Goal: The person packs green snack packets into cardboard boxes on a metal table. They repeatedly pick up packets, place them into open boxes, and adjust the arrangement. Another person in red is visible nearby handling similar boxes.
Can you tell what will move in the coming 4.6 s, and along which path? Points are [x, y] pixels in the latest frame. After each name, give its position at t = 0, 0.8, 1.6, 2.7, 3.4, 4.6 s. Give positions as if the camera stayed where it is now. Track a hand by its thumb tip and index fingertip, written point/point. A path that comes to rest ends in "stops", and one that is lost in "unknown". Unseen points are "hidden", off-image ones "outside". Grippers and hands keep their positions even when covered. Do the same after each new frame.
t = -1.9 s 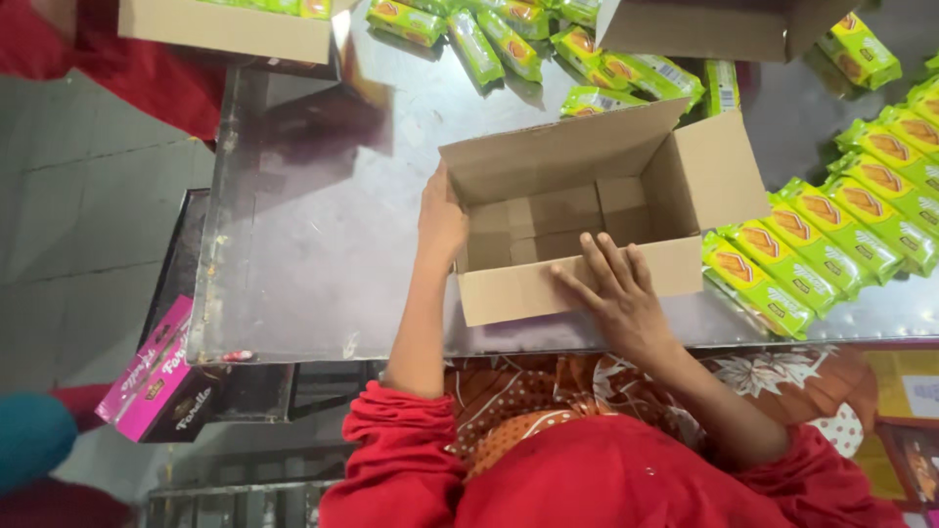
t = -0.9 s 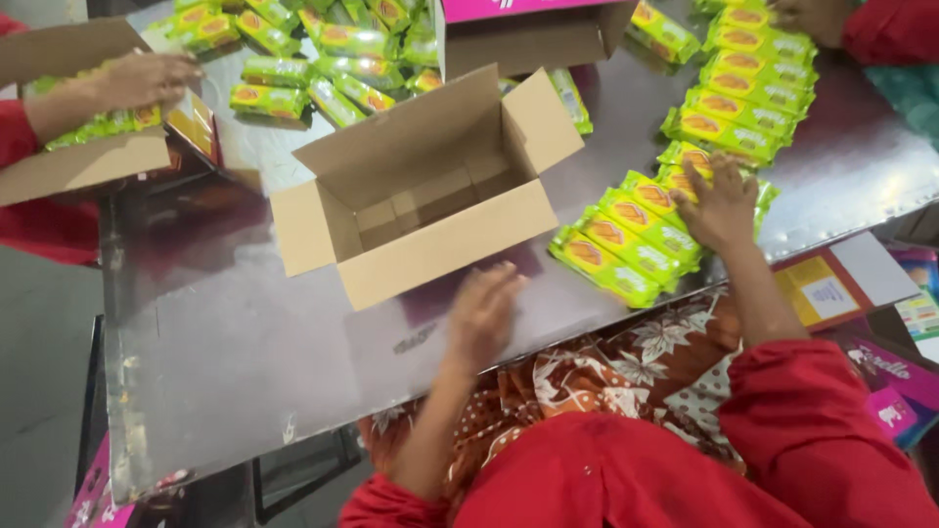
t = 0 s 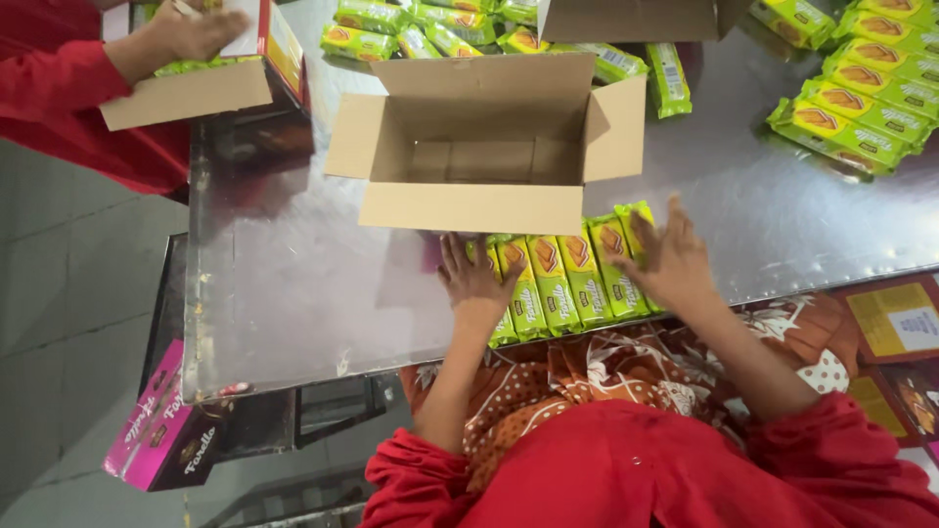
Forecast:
open cardboard box: [484, 147] [484, 147] [484, 147] [484, 147] [503, 196] [489, 162]
row of green snack packets: [569, 276] [579, 236] [545, 165] [549, 117] [499, 188] [499, 188]
row of green snack packets: hidden hidden [789, 111] [789, 111] [789, 111] [593, 287]
left hand: [522, 260]/[476, 229] [511, 288]/[472, 289] [501, 179]/[469, 157] [499, 151]/[517, 104] [503, 287]/[496, 261] [560, 277]/[525, 227]
right hand: [606, 256]/[636, 197] [595, 246]/[664, 198] [571, 169]/[629, 121] [583, 158]/[579, 113] [577, 158]/[561, 129] [629, 252]/[656, 193]

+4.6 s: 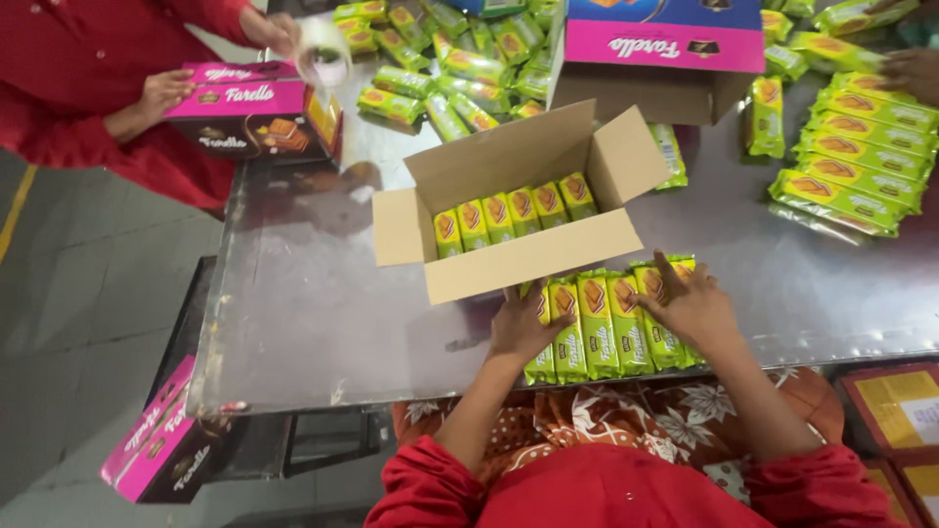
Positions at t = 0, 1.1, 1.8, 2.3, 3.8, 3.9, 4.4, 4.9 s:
open cardboard box: [514, 205] [514, 205] [514, 205] [502, 249] [510, 212] [511, 200] [484, 199] [484, 199]
row of green snack packets: [609, 320] [513, 166] [509, 194] [496, 247] [498, 215] stops
row of green snack packets: [858, 161] [858, 161] [858, 161] [858, 161] [798, 230] [793, 234] [664, 294] [530, 345]
left hand: [572, 317]/[539, 268] [476, 206]/[426, 165] [509, 239]/[489, 203] [498, 291]/[475, 249] [496, 280]/[476, 267] [497, 265]/[477, 250] [567, 347]/[538, 293] [474, 331]/[448, 306]
right hand: [638, 298]/[663, 244] [563, 178]/[599, 106] [533, 235]/[532, 191] [536, 254]/[538, 199] [808, 176]/[856, 160] [801, 187]/[851, 179] [706, 265]/[743, 234] [558, 308]/[573, 269]

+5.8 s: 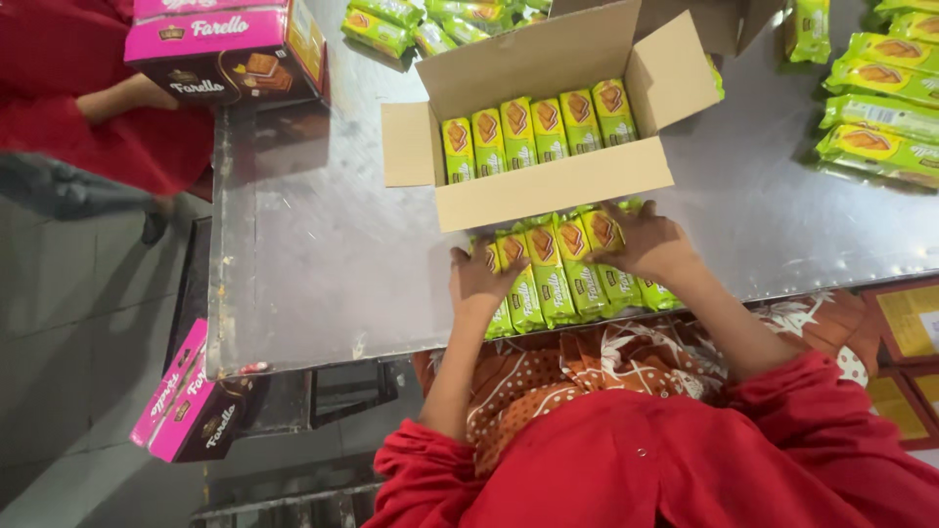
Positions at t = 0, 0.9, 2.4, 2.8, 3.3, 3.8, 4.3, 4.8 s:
row of green snack packets: [565, 268] [545, 139] [517, 90] stops
row of green snack packets: [883, 103] [883, 103] [883, 103] [849, 122] [653, 186] [592, 202] [568, 216] [564, 214]
left hand: [530, 266]/[486, 240] [507, 167]/[464, 119] [613, 289]/[600, 256] [616, 286]/[604, 253] [605, 244]/[576, 199] [535, 202]/[526, 190] [530, 229]/[511, 196] [533, 221]/[493, 205]
right hand: [589, 267]/[607, 197] [592, 140]/[613, 99] [790, 49]/outside [827, 103]/[880, 73] [692, 188]/[730, 171] [633, 173]/[656, 142] [618, 219]/[642, 171] [601, 216]/[615, 157]

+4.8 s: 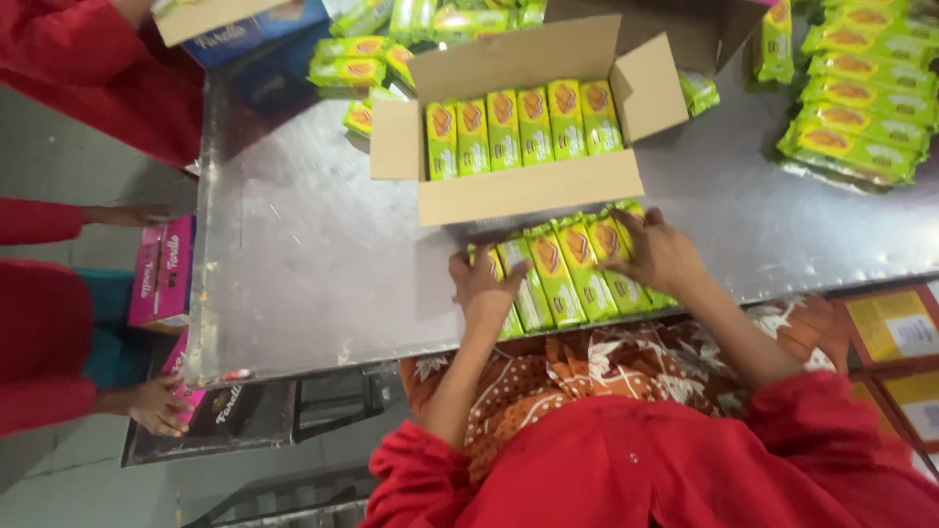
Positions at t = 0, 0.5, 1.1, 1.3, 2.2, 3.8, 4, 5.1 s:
open cardboard box: [521, 125] [521, 125] [544, 167] [536, 242] [502, 84] stops
row of green snack packets: [565, 271] [573, 153] [545, 154] [533, 223] [366, 94] stops
left hand: [529, 265]/[489, 244] [500, 194]/[436, 163] [505, 174]/[460, 139] [493, 262]/[444, 213] [494, 209]/[456, 167] [535, 232]/[533, 221] [536, 224]/[538, 214] [537, 222]/[536, 204]
right hand: [599, 266]/[617, 207] [646, 169]/[761, 96] [601, 151]/[621, 111] [612, 219]/[609, 174] [604, 323]/[606, 287] outside [861, 166]/[869, 120] outside

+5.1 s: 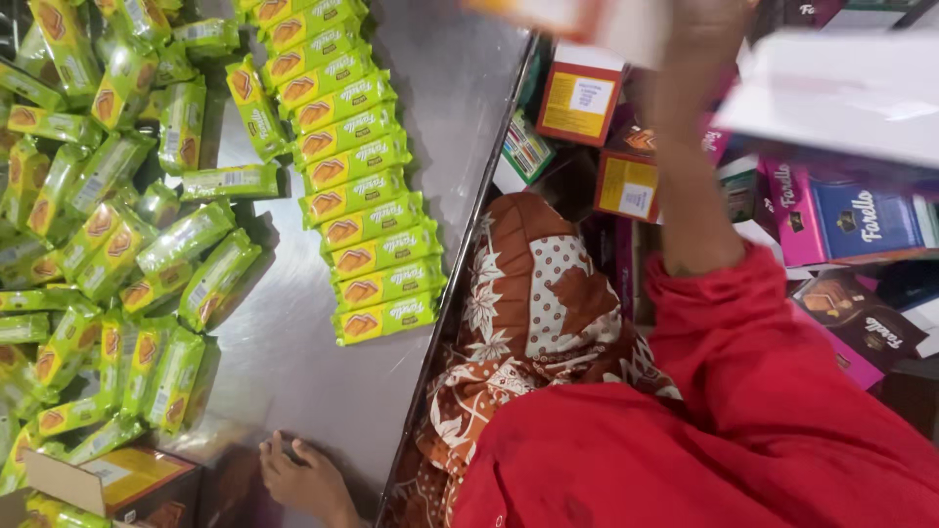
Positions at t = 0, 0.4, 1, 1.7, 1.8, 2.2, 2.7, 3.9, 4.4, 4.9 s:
blue and pink Farello box: [572, 21] [105, 293] stops
blue and pink Farello box: hidden hidden [670, 134] outside stops
blue, pink and brown Farello box: hidden hidden hidden hidden hidden [733, 183] hidden [119, 507] [215, 389] [141, 411]
left hand: [298, 438]/[280, 432] [301, 446]/[284, 440] [296, 447]/[282, 442] [295, 445]/[280, 442] [294, 445]/[280, 442] [309, 467]/[288, 461] [312, 428]/[290, 418] outside outside outside
right hand: outside [602, 10]/outside [709, 102]/[743, 89] [596, 83]/[642, 20] [613, 100]/[664, 33] [680, 177]/[756, 118] unknown

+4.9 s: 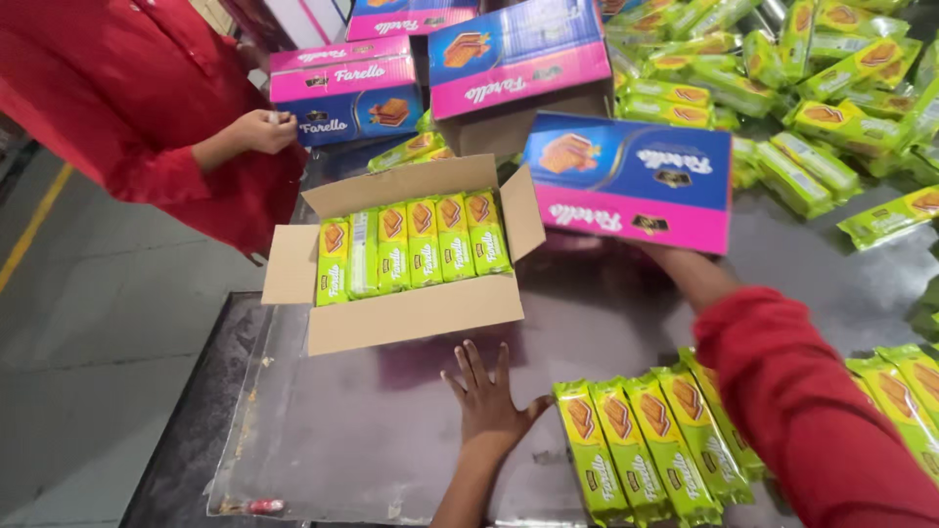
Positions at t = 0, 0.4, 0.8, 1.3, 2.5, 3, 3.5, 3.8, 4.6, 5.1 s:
row of green snack packets: [657, 440] [657, 440] [657, 440] [657, 440] [657, 440] [554, 389] [497, 387] [501, 366] [726, 171] [674, 142]
blue, pink and brown Farello box: [628, 183] [686, 176] [699, 233] [672, 234] [692, 201] [681, 184] stops
left hand: [551, 401]/[497, 343] [532, 360]/[496, 316] [570, 230]/[551, 210] [522, 219]/[501, 197] [588, 233]/[559, 192] [515, 364]/[483, 324] [471, 367]/[436, 328] [447, 355]/[396, 326] [587, 229]/[532, 202] [574, 244]/[558, 218]
right hand: [609, 196]/[610, 183] [684, 221]/[677, 210] [722, 258]/[692, 235] [785, 186]/[807, 150] [678, 267]/[673, 223] [588, 382]/[601, 316] [539, 390]/[546, 332] [564, 343]/[599, 287] [777, 184]/[911, 135] [854, 235]/[903, 195]

